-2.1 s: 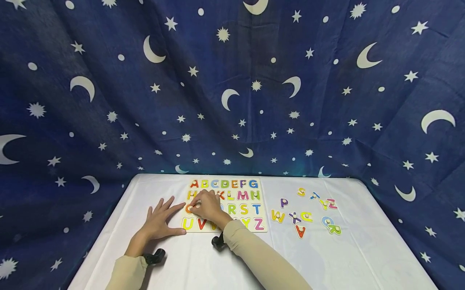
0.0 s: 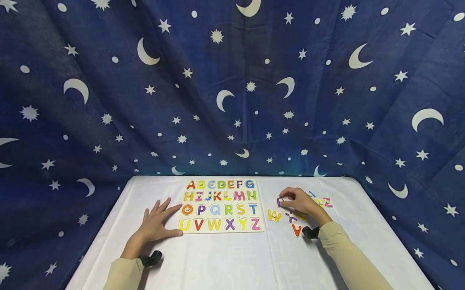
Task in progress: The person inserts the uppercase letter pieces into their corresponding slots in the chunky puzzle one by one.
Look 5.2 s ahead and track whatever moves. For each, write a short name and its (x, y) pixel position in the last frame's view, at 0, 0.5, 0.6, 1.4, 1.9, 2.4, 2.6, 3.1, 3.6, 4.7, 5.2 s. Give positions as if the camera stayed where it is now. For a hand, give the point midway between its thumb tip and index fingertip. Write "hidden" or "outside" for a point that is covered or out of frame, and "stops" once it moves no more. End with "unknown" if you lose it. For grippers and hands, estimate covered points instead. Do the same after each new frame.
purple letter P piece: (280, 202) (279, 202) (278, 202) (278, 201) (278, 201) (270, 194) (261, 192) (234, 193) (209, 199) (200, 209) (200, 209)
right hand: (281, 202) (281, 202) (281, 202) (280, 201) (280, 201) (272, 194) (263, 191) (235, 193) (211, 199) (201, 210) (201, 210)

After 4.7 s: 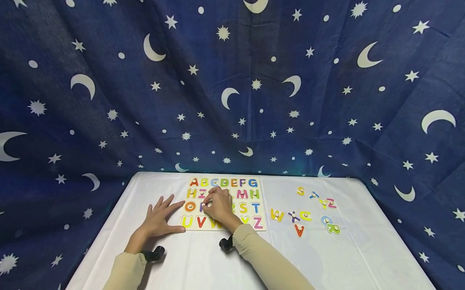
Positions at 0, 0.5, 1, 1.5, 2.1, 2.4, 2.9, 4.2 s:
light blue letter Q piece: (326, 221) (326, 221) (326, 221) (326, 221) (326, 221) (326, 221) (326, 221) (313, 210)
right hand: (204, 208) (204, 208) (211, 199) (240, 195) (279, 199) (306, 206) (327, 221) (318, 211)

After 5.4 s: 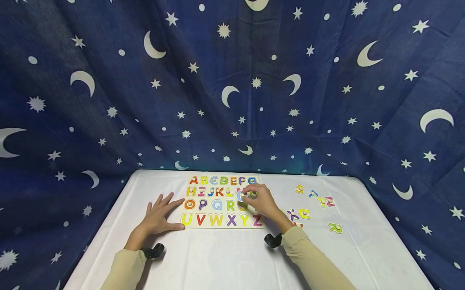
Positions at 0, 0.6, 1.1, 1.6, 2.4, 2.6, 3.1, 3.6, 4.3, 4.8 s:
light blue letter Q piece: (242, 196) (219, 205) stops
right hand: (243, 197) (221, 205) (217, 207) (217, 207) (236, 193) (242, 194) (273, 199) (321, 211) (343, 229) (344, 231)

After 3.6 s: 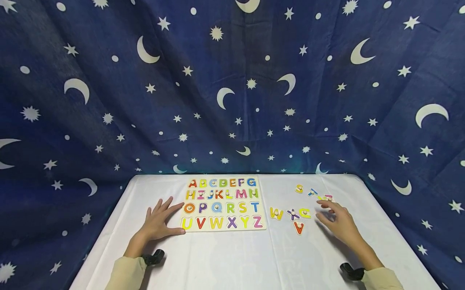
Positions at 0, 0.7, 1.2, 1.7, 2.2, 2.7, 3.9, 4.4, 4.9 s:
green letter R piece: (336, 226) (337, 225) (337, 226) (325, 213) (295, 200) (268, 198) (231, 206) stops
right hand: (320, 210) (343, 227) (344, 229) (330, 214) (299, 200) (271, 198) (232, 206) stops

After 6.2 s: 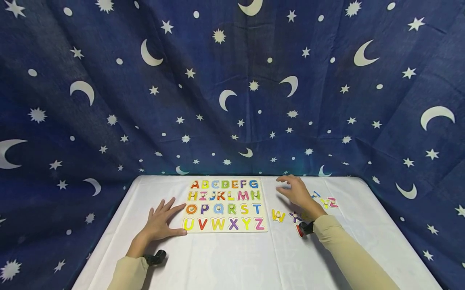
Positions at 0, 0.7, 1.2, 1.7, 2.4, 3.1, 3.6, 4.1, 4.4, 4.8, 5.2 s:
yellow letter S piece: hidden (302, 192) (301, 190) (301, 190) (289, 189) (260, 197) (245, 207) stops
right hand: (279, 185) (302, 191) (306, 191) (306, 191) (294, 188) (264, 198) (249, 207) (246, 210) (245, 211) (245, 210) (257, 200)

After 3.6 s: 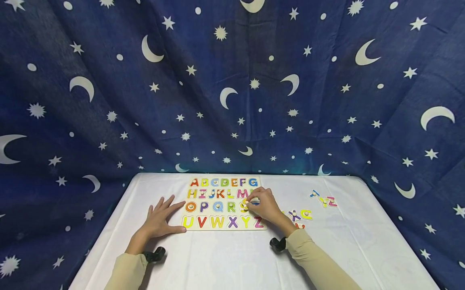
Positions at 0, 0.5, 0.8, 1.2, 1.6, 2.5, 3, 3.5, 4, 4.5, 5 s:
blue letter T piece: (315, 193) (315, 193) (315, 193) (315, 193) (315, 193) (315, 193) (315, 194) (314, 195) (312, 192) (296, 189) (276, 193)
right hand: (248, 205) (245, 208) (245, 209) (244, 209) (256, 198) (310, 190) (316, 195) (317, 195) (315, 195) (299, 190) (278, 195)

